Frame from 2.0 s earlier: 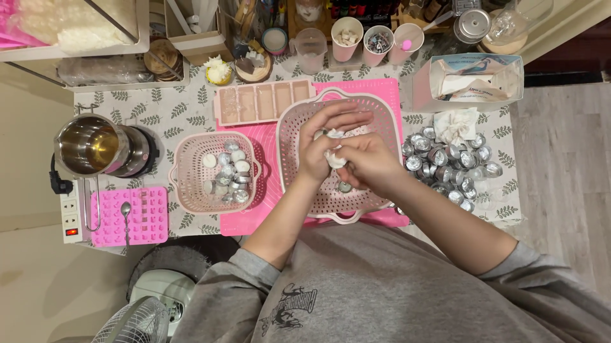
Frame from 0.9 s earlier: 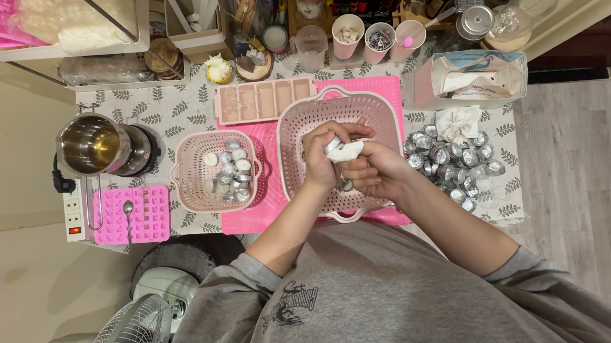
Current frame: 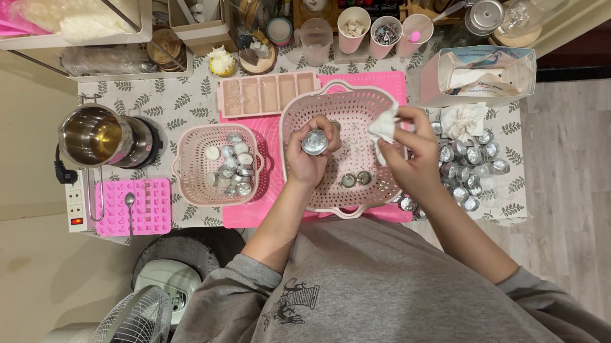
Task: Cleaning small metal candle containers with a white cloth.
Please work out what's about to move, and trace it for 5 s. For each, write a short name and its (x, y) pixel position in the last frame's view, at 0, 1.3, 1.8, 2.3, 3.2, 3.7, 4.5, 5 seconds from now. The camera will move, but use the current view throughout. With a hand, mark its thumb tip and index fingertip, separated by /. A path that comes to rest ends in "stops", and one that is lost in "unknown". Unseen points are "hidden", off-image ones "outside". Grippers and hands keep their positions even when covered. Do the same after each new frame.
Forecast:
white cloth: (384, 128) hidden (380, 164) (346, 153) (338, 145) (354, 131) (320, 153) (311, 156)
small metal candle cup: (314, 142) (455, 151) hidden hidden hidden hidden hidden hidden
left hand: (305, 126)/(325, 139) (444, 173)/(463, 159) (408, 115)/(413, 108) (341, 158)/(338, 153) (325, 152)/(329, 139) (342, 141)/(342, 130) (300, 163)/(295, 145) (254, 163)/(253, 140)
right hand: (381, 142)/(377, 125) (361, 202)/(362, 187) (389, 176)/(383, 167) (368, 161)/(356, 148) (399, 125)/(352, 127) (394, 125)/(358, 126) (332, 144)/(326, 123) (314, 154)/(310, 147)

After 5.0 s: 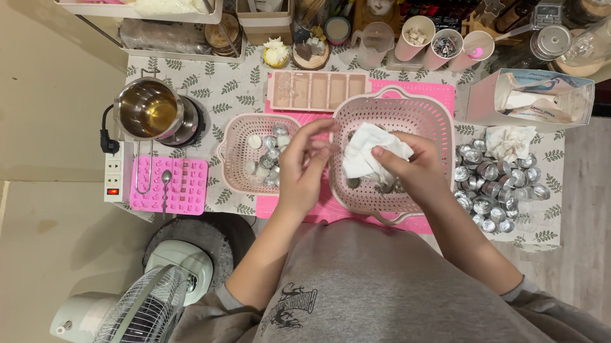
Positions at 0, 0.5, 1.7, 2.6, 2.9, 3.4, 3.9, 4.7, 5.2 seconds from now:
white cloth: (372, 152) (372, 162) (368, 151) (331, 137) (333, 139) (320, 139) (366, 146) (413, 155) (412, 156)
small metal candle cup: hidden hidden hidden hidden hidden (294, 148) (351, 159) (405, 159) (403, 160)
left hand: (325, 149)/(332, 127) (351, 159)/(345, 129) (354, 162)/(361, 147) (243, 153)/(244, 142) (275, 169)/(263, 161) (292, 160)/(290, 141) (352, 175)/(362, 143) (415, 175)/(416, 164) (404, 169)/(402, 158)
right hand: (378, 151)/(371, 144) (381, 164)/(369, 156) (363, 154)/(357, 142) (329, 138)/(322, 144) (331, 141)/(325, 143) (318, 147)/(313, 148) (364, 154)/(357, 152) (433, 169)/(425, 162) (418, 172)/(417, 172)

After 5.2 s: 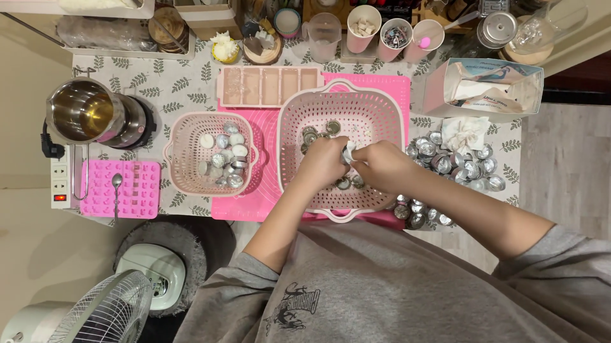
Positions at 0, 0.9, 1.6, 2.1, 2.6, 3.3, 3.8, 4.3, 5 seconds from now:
white cloth: (349, 151) (340, 132) (341, 134) (342, 151) (354, 146) (345, 146) (355, 149) (363, 156) (355, 153)
small metal candle cup: (346, 154) hidden (333, 140) (337, 143) (342, 141) (335, 140) (343, 145) (351, 149) (346, 150)
left hand: (347, 163)/(344, 152) (337, 120)/(354, 118) (327, 124)/(359, 104) (340, 131)/(356, 117) (331, 134)/(348, 104) (324, 128)/(349, 139) (355, 117)/(372, 114) (334, 112)/(364, 99) (344, 127)/(363, 102)
right hand: (356, 166)/(357, 167) (349, 151)/(350, 149) (351, 149)/(348, 148) (338, 155)/(341, 165) (355, 145)/(352, 153) (347, 145)/(353, 152) (350, 150)/(352, 160) (360, 156)/(370, 171) (359, 150)/(364, 158)

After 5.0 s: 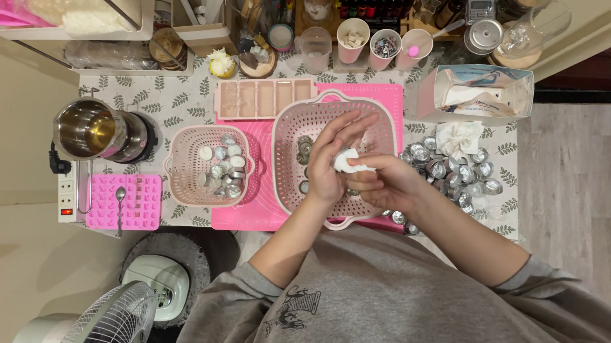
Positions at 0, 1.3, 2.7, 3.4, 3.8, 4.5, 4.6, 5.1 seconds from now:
white cloth: (349, 162) (372, 147) (376, 154) (355, 159) (358, 151) (371, 160) (367, 159) (354, 169)
small metal candle cup: (340, 159) (325, 148) (331, 163) (338, 156) (357, 154) (393, 149) (387, 149) (376, 164)
left hand: (336, 137)/(355, 112) (306, 127)/(328, 127) (346, 145)/(347, 147) (321, 132)/(335, 123) (345, 139)/(341, 117) (365, 160)/(363, 145) (362, 161)/(366, 143) (345, 161)/(368, 160)
right hand: (354, 159)/(358, 167) (385, 139)/(366, 148) (388, 139)/(377, 141) (356, 158)/(357, 149) (360, 148)/(360, 141) (369, 150)/(367, 138) (370, 147)/(369, 135) (368, 148)/(373, 140)

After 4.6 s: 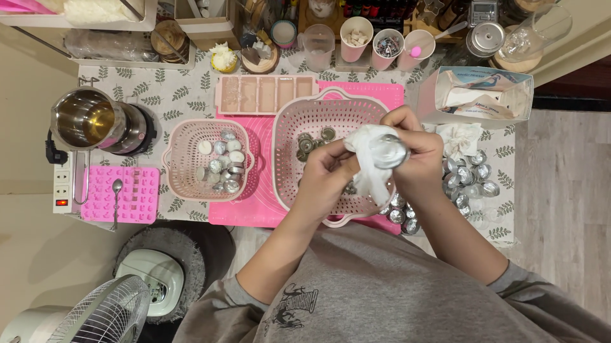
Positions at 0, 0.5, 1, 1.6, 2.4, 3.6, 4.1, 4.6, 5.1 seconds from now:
white cloth: (368, 160) (355, 171) (351, 173) (342, 170) (340, 173) (328, 164) (331, 163) (334, 167) (334, 170)
small metal candle cup: (389, 152) (377, 166) (375, 169) (360, 163) (358, 178) (348, 161) (350, 159) (349, 156) (352, 162)
left hand: (364, 162)/(368, 144) (347, 162)/(370, 162) (350, 168)/(361, 163) (339, 171)/(348, 157) (335, 168)/(349, 159) (329, 170)/(334, 151) (334, 170)/(341, 152) (326, 166)/(335, 151) (329, 170)/(339, 151)
right hand: (372, 149)/(372, 137) (370, 150)/(375, 142) (382, 155)/(372, 160) (374, 157)/(365, 156) (380, 170)/(385, 189) (362, 181)/(348, 182) (378, 163)/(361, 155) (362, 165)/(348, 163) (396, 140)/(382, 142)

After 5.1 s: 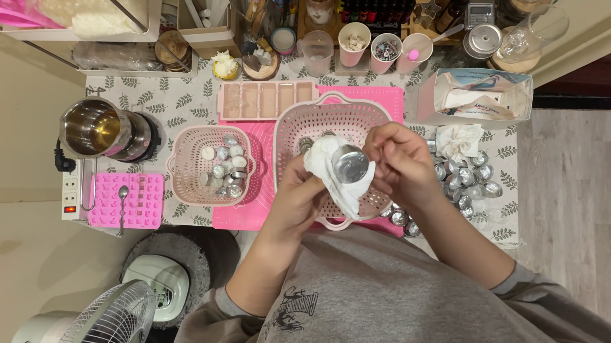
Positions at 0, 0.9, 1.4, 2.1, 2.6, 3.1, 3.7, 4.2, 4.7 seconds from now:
white cloth: (332, 172) (353, 192) (351, 185) (363, 188) (364, 187) (323, 158) (329, 137) (342, 145) (359, 151)
small metal candle cup: (350, 165) (364, 171) (372, 174) (386, 184) (382, 171) (422, 183) (471, 188) (461, 191) hidden
left hand: (327, 173)/(337, 154) (344, 198)/(346, 186) (345, 193)/(351, 181) (358, 205)/(363, 189) (356, 199)/(363, 183) (322, 178)/(320, 151) (319, 146)/(324, 127) (331, 151)/(336, 140) (347, 160)/(352, 143)
right hand: (392, 142)/(379, 144) (367, 179)/(367, 186) (395, 173)/(357, 172) (429, 193)/(375, 160) (381, 193)/(389, 151) (420, 211)/(441, 159) (450, 184)/(469, 171) (441, 187)/(457, 171) (505, 171)/(477, 183)

